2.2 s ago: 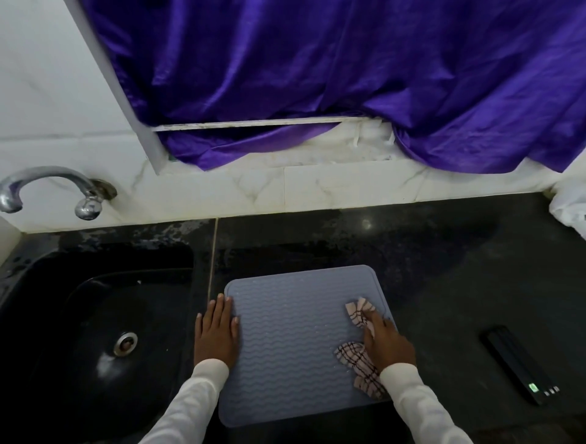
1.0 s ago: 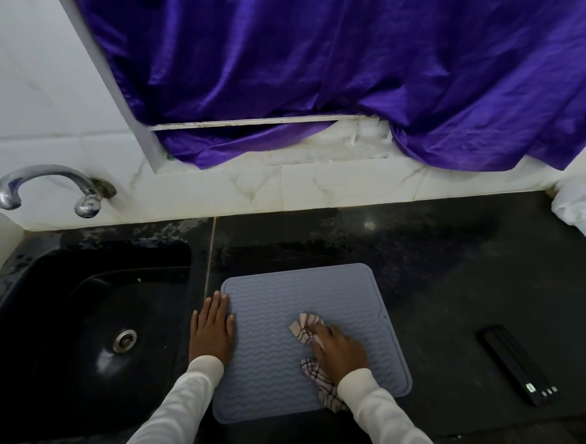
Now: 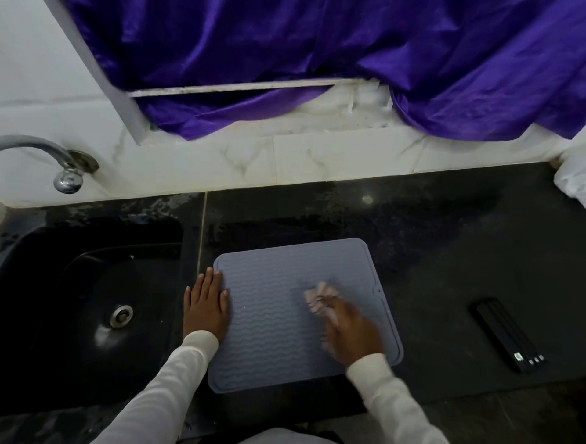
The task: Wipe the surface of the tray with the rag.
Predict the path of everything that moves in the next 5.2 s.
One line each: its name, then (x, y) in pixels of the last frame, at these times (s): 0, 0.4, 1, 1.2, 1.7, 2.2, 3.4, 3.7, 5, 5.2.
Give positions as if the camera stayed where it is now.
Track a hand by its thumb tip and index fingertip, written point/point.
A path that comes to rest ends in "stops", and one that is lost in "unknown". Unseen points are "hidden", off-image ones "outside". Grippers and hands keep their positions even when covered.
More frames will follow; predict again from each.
plaid rag: (324, 307) (245, 350) (361, 352) (374, 352) (237, 339) (268, 364) (217, 262) (236, 263) (214, 285) (238, 296)
left hand: (223, 291)/(216, 271) (224, 291)/(216, 271) (223, 293)/(216, 273) (224, 293)/(217, 273) (215, 292)/(216, 273) (212, 294)/(214, 274) (219, 301)/(216, 283) (213, 293)/(212, 270) (221, 293)/(215, 267) (218, 291)/(214, 267)
right hand: (324, 322)/(319, 297) (257, 375)/(252, 352) (364, 337)/(367, 325) (382, 331)/(387, 311) (243, 369)/(242, 338) (271, 366)/(282, 355) (223, 277)/(224, 256) (247, 278)/(242, 255) (219, 304)/(222, 284) (248, 305)/(246, 285)

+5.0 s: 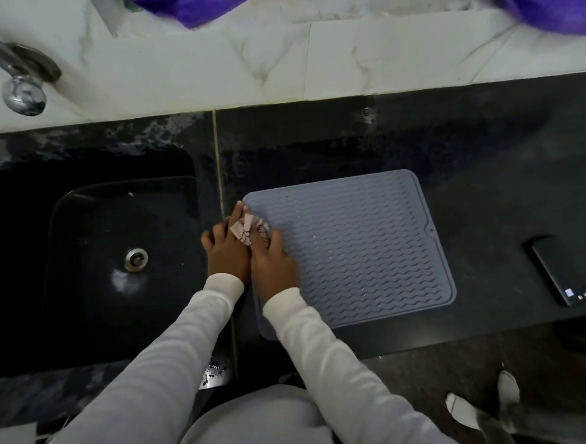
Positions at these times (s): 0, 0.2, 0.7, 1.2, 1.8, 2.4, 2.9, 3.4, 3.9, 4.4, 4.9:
plaid rag: (249, 231) (277, 242) (408, 232) (254, 276) (384, 266) (446, 254) (492, 219) (417, 178) (413, 177) (424, 207) (431, 231)
left hand: (254, 238)/(244, 208) (251, 236)/(243, 209) (250, 234)/(244, 208) (261, 245)/(245, 211) (251, 239)/(249, 211) (253, 239)/(249, 212) (253, 240)/(248, 210) (367, 213)/(375, 183) (397, 207)/(396, 172) (399, 205)/(394, 172) (402, 205)/(396, 172)
right hand: (258, 253)/(258, 229) (290, 251)/(285, 229) (425, 225)/(427, 216) (262, 282)/(261, 260) (394, 258)/(397, 243) (449, 231)/(448, 219) (513, 186)/(488, 178) (421, 180)/(414, 171) (419, 183)/(418, 174) (425, 208)/(421, 200) (433, 237)/(421, 219)

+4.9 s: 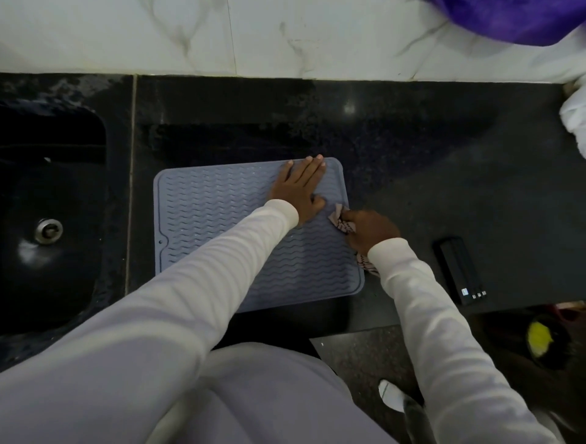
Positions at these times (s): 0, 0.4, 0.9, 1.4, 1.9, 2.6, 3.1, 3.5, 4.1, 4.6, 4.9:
plaid rag: (345, 224) (340, 233) (349, 256) (352, 283) (339, 306) (237, 217) (163, 177) (159, 187) (152, 242) (154, 301) (164, 321)
left hand: (321, 196)/(320, 162) (321, 195)/(320, 162) (318, 196)/(319, 164) (318, 196)/(319, 164) (317, 196)/(318, 166) (158, 200)/(153, 177) (153, 200)/(147, 173) (135, 208)/(147, 173) (156, 207)/(144, 176) stops
right hand: (344, 230)/(339, 212) (345, 249)/(346, 225) (357, 269)/(354, 246) (359, 304)/(357, 274) (338, 317)/(340, 287) (219, 206)/(211, 188) (172, 182)/(170, 174) (166, 198)/(154, 182) (161, 251)/(149, 227) (173, 360)/(170, 318) (189, 387)/(183, 345)

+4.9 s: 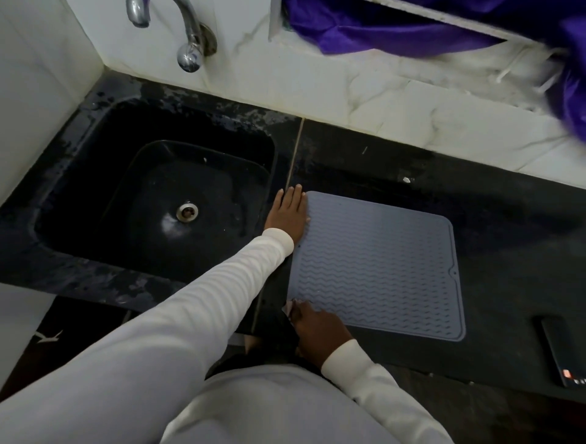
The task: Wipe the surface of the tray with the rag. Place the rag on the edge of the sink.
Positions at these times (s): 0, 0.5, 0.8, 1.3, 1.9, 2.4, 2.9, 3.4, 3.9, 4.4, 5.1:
plaid rag: (289, 309) (304, 320) (359, 329) (444, 342) (468, 334) (321, 205) (345, 213) (413, 232) (441, 244) (440, 281) (402, 287)
left hand: (306, 214)/(301, 190) (322, 250)/(304, 225) (321, 251)/(305, 225) (324, 251)/(307, 226) (323, 251)/(306, 226) (308, 211)/(295, 187) (301, 217)/(304, 193) (301, 215)/(302, 192) (302, 214)/(304, 192) (303, 209)/(306, 189) (403, 281)/(434, 251)
right hand: (304, 374)/(299, 335) (328, 349)/(320, 331) (387, 342)/(367, 325) (458, 356)/(441, 331) (470, 332)/(465, 321) (331, 205)/(324, 195) (350, 202)/(347, 195) (416, 221)/(413, 210) (444, 223)/(447, 219) (441, 275)/(454, 251) (400, 285)/(410, 248)

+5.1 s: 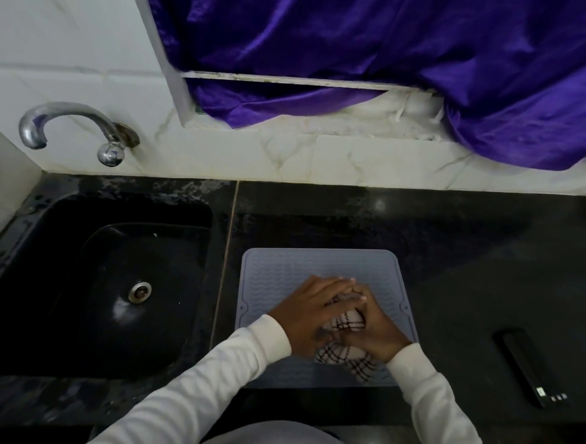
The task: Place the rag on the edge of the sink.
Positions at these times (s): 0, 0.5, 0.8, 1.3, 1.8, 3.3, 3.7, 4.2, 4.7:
gray-blue ribbed silicone tray: (323, 311) (323, 311) (323, 311) (323, 311) (323, 311) (315, 225) (310, 229) stops
plaid rag: (346, 334) (329, 357) (304, 382) (298, 400) stops
left hand: (339, 331)/(359, 294) (307, 346)/(316, 324) (283, 406)/(284, 380) (281, 435)/(280, 400) (260, 315)/(246, 296) (246, 207)/(249, 182) (242, 214)/(249, 193) stops
right hand: (334, 337)/(341, 294) (349, 377)/(345, 347) (339, 404)/(330, 372) (330, 415)/(325, 394) (397, 319)/(415, 299) (379, 212)/(379, 196) (372, 219)/(371, 205) (370, 216)/(370, 202) (368, 216)/(369, 203)

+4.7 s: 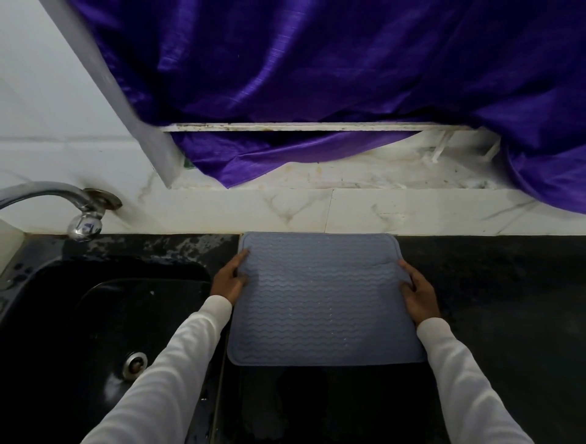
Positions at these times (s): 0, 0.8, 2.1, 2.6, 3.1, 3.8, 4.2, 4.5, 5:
plaid rag: outside outside outside outside outside outside outside outside (251, 398)
left hand: (242, 281)/(248, 252) (239, 352)/(236, 329) (238, 384)/(237, 362) outside outside outside outside outside outside
right hand: (401, 281)/(400, 262) (418, 335)/(421, 314) (418, 352)/(419, 334) unknown

